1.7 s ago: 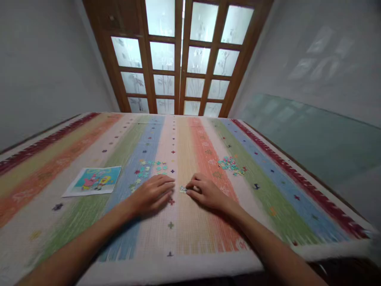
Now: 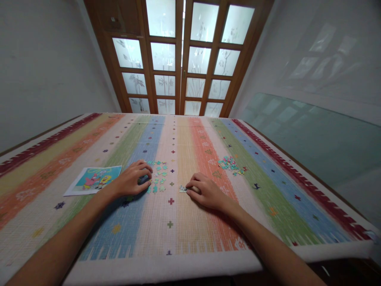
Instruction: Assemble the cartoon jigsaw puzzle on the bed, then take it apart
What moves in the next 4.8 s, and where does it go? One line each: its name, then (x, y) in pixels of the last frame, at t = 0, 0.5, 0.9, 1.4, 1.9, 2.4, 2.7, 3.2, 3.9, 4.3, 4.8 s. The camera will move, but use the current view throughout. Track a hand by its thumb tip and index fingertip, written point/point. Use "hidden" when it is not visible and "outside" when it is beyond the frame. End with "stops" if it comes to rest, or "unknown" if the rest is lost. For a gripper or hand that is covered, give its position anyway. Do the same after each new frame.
yellow-green puzzle piece: hidden hidden hidden hidden (151, 178) (169, 186) (177, 195) stops
left hand: (151, 181)/(150, 182) (152, 181)/(150, 181) (153, 180)/(149, 181) (153, 181)/(149, 180) (152, 179)/(150, 178) (166, 187)/(169, 188) (176, 196)/(177, 197) (180, 196)/(180, 198) (175, 195)/(181, 197) (165, 176)/(167, 169) (166, 173)/(168, 167)
right hand: (189, 191)/(187, 192) (189, 191)/(187, 192) (189, 191)/(187, 192) (189, 191)/(186, 192) (189, 191)/(186, 192) (190, 192)/(187, 193) (190, 196)/(189, 197) (190, 197)/(189, 199) (189, 198)/(181, 198) stops

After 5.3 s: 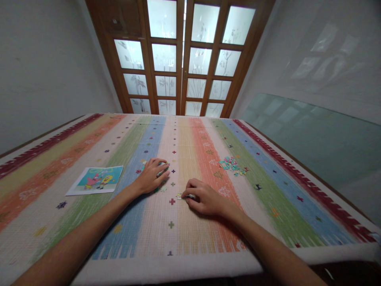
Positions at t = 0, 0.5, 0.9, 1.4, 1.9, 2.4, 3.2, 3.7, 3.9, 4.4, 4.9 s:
yellow patterned puzzle piece: (167, 166) (172, 186) (176, 195) stops
left hand: (168, 172)/(170, 168) (171, 184)/(173, 187) (175, 196)/(179, 199) (177, 198)/(178, 199) (176, 199)/(178, 198) (175, 198)/(180, 196) (174, 199)/(179, 193) (146, 163)/(148, 160) (146, 164)/(148, 163) (143, 163)/(143, 163) (149, 164)/(146, 162)
right hand: (188, 199)/(182, 201) (188, 200)/(181, 200) (189, 200)/(181, 201) (189, 200)/(181, 201) (192, 200)/(185, 196) (195, 199)/(194, 197) stops

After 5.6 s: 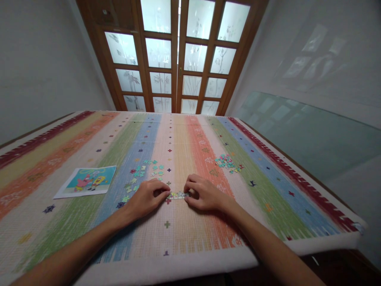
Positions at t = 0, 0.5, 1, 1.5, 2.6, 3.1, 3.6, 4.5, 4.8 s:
pale multicolored puzzle piece: hidden hidden hidden hidden hidden hidden hidden (170, 187) (177, 195)
left hand: (168, 192)/(170, 194) (168, 194)/(168, 199) (169, 195)/(170, 200) (171, 197)/(172, 201) (173, 199)/(171, 203) (176, 210)/(177, 211) (170, 205)/(174, 204) (169, 189)/(168, 189) (176, 198)/(175, 199)
right hand: (188, 198)/(187, 197) (188, 199)/(187, 197) (189, 201)/(187, 196) (188, 199)/(187, 197) (188, 198)/(188, 200) (188, 197)/(187, 198) (187, 198)/(187, 198) (183, 198)/(182, 193) (178, 199)/(180, 198)

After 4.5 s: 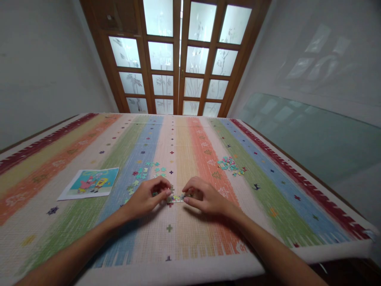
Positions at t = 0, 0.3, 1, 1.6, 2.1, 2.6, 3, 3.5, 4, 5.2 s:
pale multicolored puzzle piece: (172, 190) (179, 198) (193, 197) stops
left hand: (171, 192)/(170, 192) (179, 201)/(178, 202) (175, 203)/(179, 204) (174, 203)/(181, 205) (174, 202)/(182, 197) (174, 203)/(182, 197) (149, 182)/(158, 171) (135, 189)/(140, 188) (135, 178)/(139, 176) (146, 171)/(144, 171)
right hand: (186, 201)/(184, 196) (180, 202)/(182, 201) (197, 197)/(194, 198) (197, 196)/(195, 198) (193, 201)/(193, 199) stops

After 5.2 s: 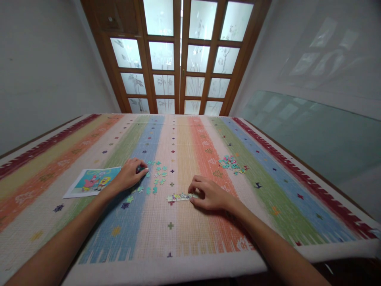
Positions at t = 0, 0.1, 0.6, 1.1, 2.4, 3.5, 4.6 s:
light green corner puzzle piece: (147, 169) (147, 169) (161, 185) (166, 196) stops
light green puzzle piece: hidden hidden hidden hidden hidden (137, 183) (173, 195)
left hand: (148, 170)/(146, 170) (148, 169)/(145, 170) (160, 187)/(159, 188) (163, 197)/(170, 199) (168, 197)/(168, 201) (136, 190)/(131, 188) (170, 196)/(170, 198)
right hand: (194, 200)/(192, 197) (194, 200)/(192, 198) (194, 200)/(192, 198) (194, 200)/(192, 198) (193, 200)/(191, 198) (192, 200)/(190, 199) (186, 201)/(185, 197)

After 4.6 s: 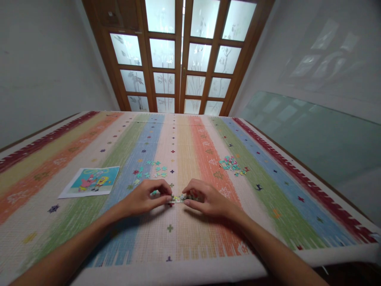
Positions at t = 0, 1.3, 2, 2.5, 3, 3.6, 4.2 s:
light green puzzle piece: (173, 196) (199, 197) stops
green and turquoise puzzle piece: hidden (138, 182) (138, 182) (138, 182) (138, 182) (147, 186) (182, 196)
left hand: (170, 197)/(170, 199) (136, 175)/(139, 176) (133, 180)/(134, 183) (131, 186)/(132, 185) (138, 185)/(133, 187) (147, 187)/(144, 188) (179, 200)/(179, 200)
right hand: (186, 203)/(185, 198) (199, 196)/(198, 197) (201, 195)/(199, 196) (200, 194)/(199, 196) (199, 183)/(199, 186) (195, 185)/(196, 188) (185, 199)/(180, 195)

